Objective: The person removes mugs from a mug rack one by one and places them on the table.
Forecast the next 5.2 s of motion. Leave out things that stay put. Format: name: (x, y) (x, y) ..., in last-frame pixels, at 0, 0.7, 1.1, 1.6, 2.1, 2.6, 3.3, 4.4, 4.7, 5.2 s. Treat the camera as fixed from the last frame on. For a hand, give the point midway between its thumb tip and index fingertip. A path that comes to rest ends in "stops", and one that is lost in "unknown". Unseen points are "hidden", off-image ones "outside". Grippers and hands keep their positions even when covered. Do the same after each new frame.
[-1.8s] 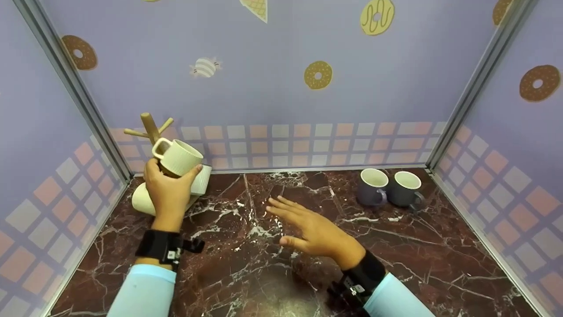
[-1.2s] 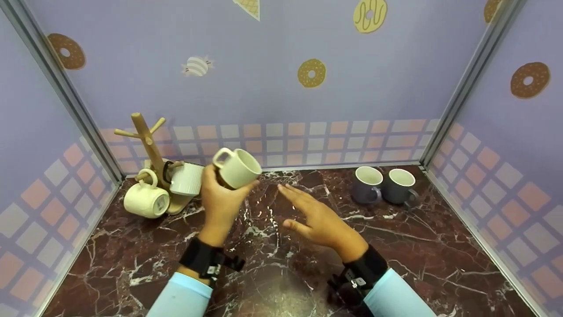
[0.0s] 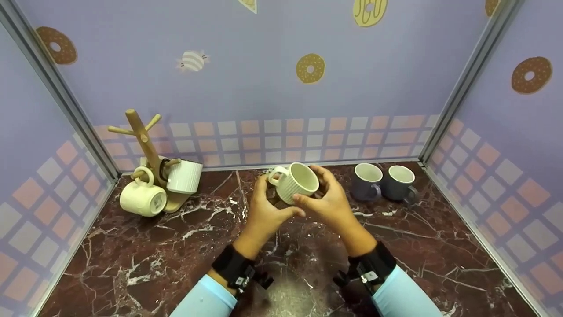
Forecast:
small cream ribbed mug: (296, 183) (291, 197) (289, 198) (282, 193) (278, 187) (278, 188) (304, 180) (332, 187) stops
left hand: (290, 187) (281, 189) (282, 190) (279, 188) (277, 186) (276, 186) (284, 191) (325, 230) (328, 233) (328, 234)
right hand: (298, 178) (294, 190) (294, 188) (296, 184) (298, 184) (295, 197) (312, 189) (336, 193) stops

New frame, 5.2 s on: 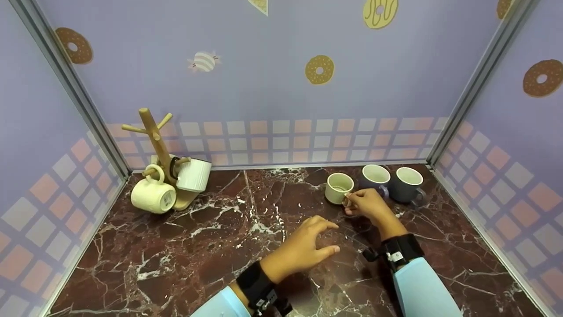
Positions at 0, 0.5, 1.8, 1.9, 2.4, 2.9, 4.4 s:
left hand: (336, 234) (335, 234) (293, 190) (290, 187) (261, 174) (222, 168) (150, 114)
right hand: (342, 197) (345, 195) (316, 174) (309, 177) (296, 185) (287, 191) (271, 211)

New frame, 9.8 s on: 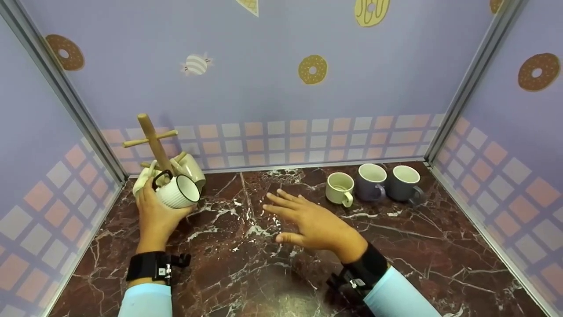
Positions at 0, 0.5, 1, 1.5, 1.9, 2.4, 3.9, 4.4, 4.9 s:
white mug with black rim and handle: (179, 192) (178, 193) (181, 189) (218, 177) (256, 184) (268, 206) (280, 190) stops
left hand: (170, 189) (171, 188) (175, 183) (214, 171) (248, 181) (262, 193) (273, 190) stops
right hand: (266, 218) (265, 218) (269, 214) (279, 203) (287, 189) (288, 186) (294, 191) (291, 193) (293, 203)

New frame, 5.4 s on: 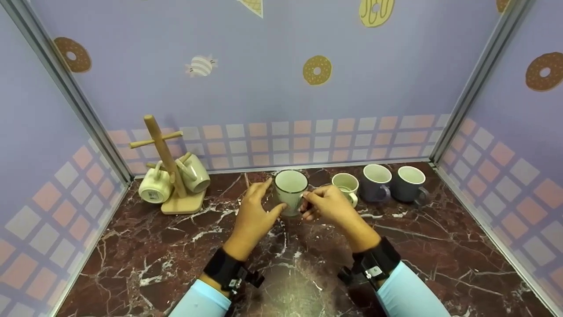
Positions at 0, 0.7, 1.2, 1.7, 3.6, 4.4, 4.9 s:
white mug with black rim and handle: (290, 192) (307, 192) (311, 193) (314, 191) (317, 186) stops
left hand: (276, 188) (281, 214) (277, 233) (275, 236) (210, 155) (157, 118) (157, 123)
right hand: (299, 198) (312, 197) (318, 197) (321, 197) (306, 185) (280, 210) (277, 216)

